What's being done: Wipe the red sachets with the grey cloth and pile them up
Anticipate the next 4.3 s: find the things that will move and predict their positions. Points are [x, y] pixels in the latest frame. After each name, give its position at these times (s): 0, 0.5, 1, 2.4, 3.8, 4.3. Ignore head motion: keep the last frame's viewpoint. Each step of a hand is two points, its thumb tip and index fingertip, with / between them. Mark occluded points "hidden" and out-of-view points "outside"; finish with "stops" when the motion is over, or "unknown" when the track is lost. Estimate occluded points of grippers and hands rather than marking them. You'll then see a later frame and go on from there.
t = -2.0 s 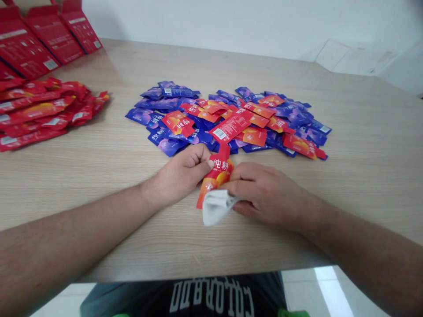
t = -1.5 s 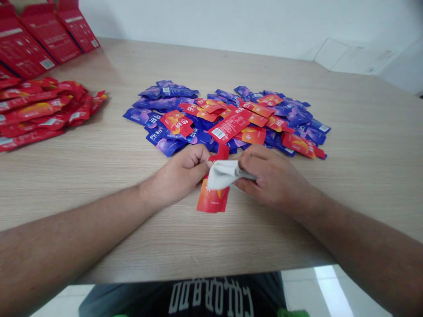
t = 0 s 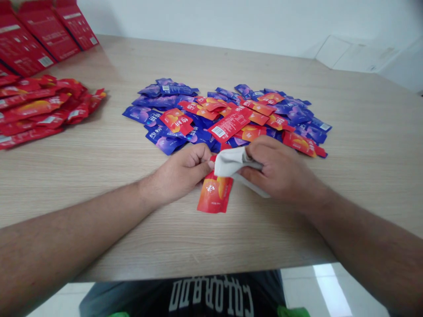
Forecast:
grey cloth: [233, 162] [224, 180] [220, 202] [237, 192] [220, 190] [227, 176]
red sachet: [217, 183] [214, 183] [215, 178] [231, 163] [217, 179] [218, 181]
left hand: [219, 165]/[209, 169] [219, 165]/[208, 169] [217, 163]/[207, 167] [218, 178]/[225, 179] [215, 170]/[206, 174] [215, 172]/[207, 176]
right hand: [237, 169]/[244, 167] [233, 182]/[237, 180] [233, 196]/[235, 197] [228, 199]/[223, 183] [236, 188]/[228, 182] [237, 176]/[239, 175]

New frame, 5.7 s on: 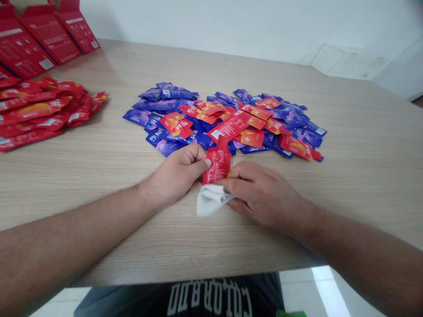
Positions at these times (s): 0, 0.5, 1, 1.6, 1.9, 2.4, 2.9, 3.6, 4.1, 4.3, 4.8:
grey cloth: [213, 198] [210, 216] [219, 198] [226, 180] [226, 183] [222, 197] [231, 168] [223, 181] [222, 187] [235, 161] [233, 164]
red sachet: [215, 173] [217, 172] [217, 170] [215, 166] [214, 165] [218, 167] [218, 167] [219, 172] [218, 175] [220, 181] [220, 184]
left hand: [213, 163]/[205, 166] [214, 163]/[205, 167] [213, 163]/[204, 165] [212, 160]/[201, 160] [212, 159]/[201, 159] [213, 161]/[203, 164] [212, 160]/[203, 163] [214, 163]/[207, 167] [216, 167]/[208, 171] [219, 172]/[211, 175] [220, 175]/[212, 178]
right hand: [229, 196]/[221, 189] [226, 204]/[218, 200] [232, 192]/[227, 190] [236, 183]/[236, 181] [235, 187]/[235, 186] [235, 193]/[232, 191] [237, 177]/[241, 172] [233, 185]/[231, 180] [234, 185]/[236, 182] [238, 170]/[248, 170] [238, 167]/[252, 167]

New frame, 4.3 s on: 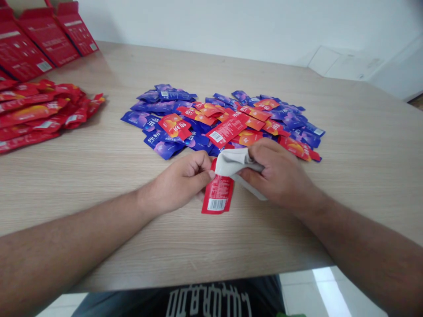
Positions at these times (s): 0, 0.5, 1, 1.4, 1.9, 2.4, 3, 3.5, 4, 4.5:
grey cloth: [233, 163] [232, 166] [233, 163] [226, 175] [231, 167] [232, 166] [219, 191] [220, 196] stops
right hand: [237, 172]/[246, 171] [237, 169]/[251, 169] [236, 172]/[246, 171] [233, 184]/[235, 178] [236, 175]/[243, 172] [235, 175]/[244, 172] [230, 193]/[231, 190] [232, 194]/[234, 193] [233, 192]/[240, 192] [234, 193]/[239, 191]

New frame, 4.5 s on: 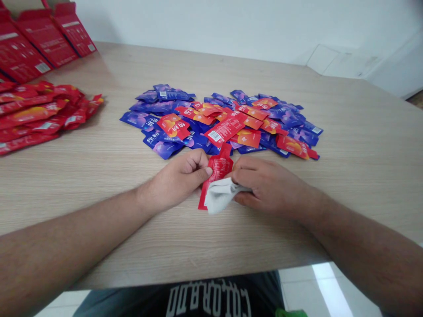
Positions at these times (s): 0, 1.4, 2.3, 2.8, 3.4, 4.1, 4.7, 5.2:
grey cloth: [221, 194] [219, 206] [221, 193] [221, 203] [226, 181] [228, 173] [241, 184] [238, 188]
red sachet: [215, 178] [215, 179] [215, 178] [215, 179] [215, 181] [215, 182] [175, 137] [16, 99]
left hand: [214, 170]/[205, 173] [214, 170]/[205, 174] [215, 170]/[205, 174] [215, 170]/[205, 174] [216, 170]/[206, 175] [215, 171]/[206, 173] [172, 130]/[163, 133] [10, 91]/[6, 97]
right hand: [232, 191]/[238, 189] [233, 198]/[235, 199] [232, 192]/[238, 192] [232, 197]/[237, 197] [233, 183]/[240, 182] [233, 179]/[240, 177] [239, 180]/[244, 178] [235, 186]/[240, 183]

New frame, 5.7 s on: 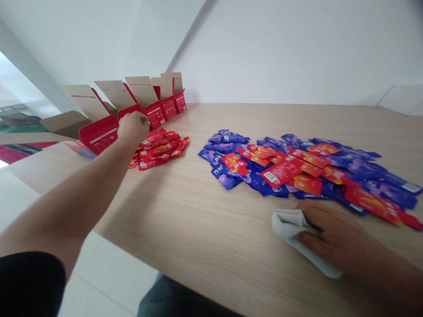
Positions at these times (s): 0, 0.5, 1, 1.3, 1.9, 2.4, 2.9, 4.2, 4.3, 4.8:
grey cloth: [299, 235] [289, 229] [285, 230] [286, 230] [301, 243] [302, 232] [313, 227] [276, 205] [272, 215] [283, 199]
red sachet: [235, 164] [238, 165] [235, 162] [230, 155] [273, 223] [274, 208] [273, 208] [270, 216] stops
right hand: [296, 231]/[297, 228] [290, 227]/[295, 227] [289, 232]/[295, 230] [290, 231]/[297, 230] [288, 237]/[289, 232] [288, 220]/[287, 215] [295, 212]/[291, 207] [285, 212]/[292, 211] [284, 216]/[289, 213] [287, 210]/[294, 208]

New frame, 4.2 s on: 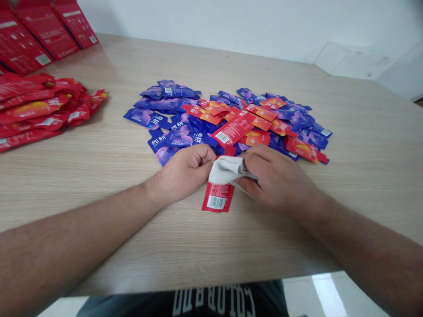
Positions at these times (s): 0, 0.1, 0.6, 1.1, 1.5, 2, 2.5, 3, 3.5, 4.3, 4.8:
grey cloth: [227, 170] [223, 181] [234, 162] [231, 164] [231, 165] [221, 189] [223, 185] [234, 163] [218, 197] [216, 202] [221, 193]
red sachet: [220, 183] [218, 183] [220, 184] [219, 185] [218, 185] [217, 181] [218, 181] [222, 179] [218, 175] [217, 168] [217, 165]
left hand: [218, 164]/[212, 170] [219, 163]/[213, 170] [220, 165]/[214, 170] [219, 164]/[213, 170] [219, 163]/[213, 169] [218, 162]/[213, 169] [218, 162]/[214, 169] [219, 160]/[213, 167] [219, 159]/[213, 166] [214, 153]/[208, 158] [214, 151]/[206, 154]
right hand: [236, 176]/[242, 172] [235, 180]/[239, 176] [238, 173]/[244, 170] [237, 174]/[244, 170] [237, 175]/[243, 172] [235, 183]/[239, 180] [236, 183]/[239, 181] [239, 171]/[247, 168] [232, 190]/[234, 187] [229, 196]/[229, 192] [233, 190]/[234, 187]

